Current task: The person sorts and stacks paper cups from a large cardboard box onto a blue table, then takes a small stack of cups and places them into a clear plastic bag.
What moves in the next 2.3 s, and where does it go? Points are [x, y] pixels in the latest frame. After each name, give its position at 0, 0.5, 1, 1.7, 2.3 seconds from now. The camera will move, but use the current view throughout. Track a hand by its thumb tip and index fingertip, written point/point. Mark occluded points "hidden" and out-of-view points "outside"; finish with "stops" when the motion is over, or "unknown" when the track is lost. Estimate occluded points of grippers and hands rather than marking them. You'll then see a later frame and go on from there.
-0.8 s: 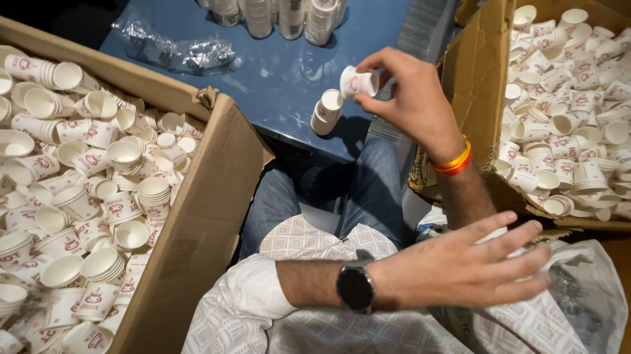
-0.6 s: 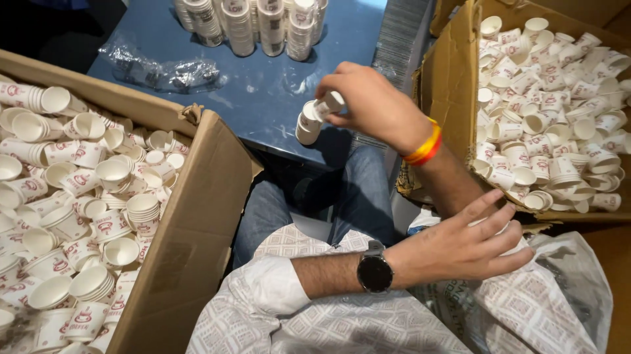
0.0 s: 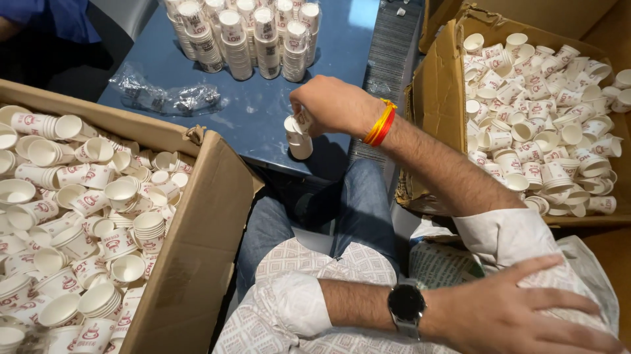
white printed paper cup: [302, 117] [304, 125] [310, 135] stops
left hand: [552, 349]/[595, 346] [447, 226]/[433, 192] [455, 264]/[461, 229] [336, 142]/[299, 122] [330, 124]/[322, 123]
right hand: [311, 133]/[300, 111] [312, 139]/[301, 116] [358, 39]/[370, 20] [488, 113]/[494, 115] [468, 92]/[496, 80]

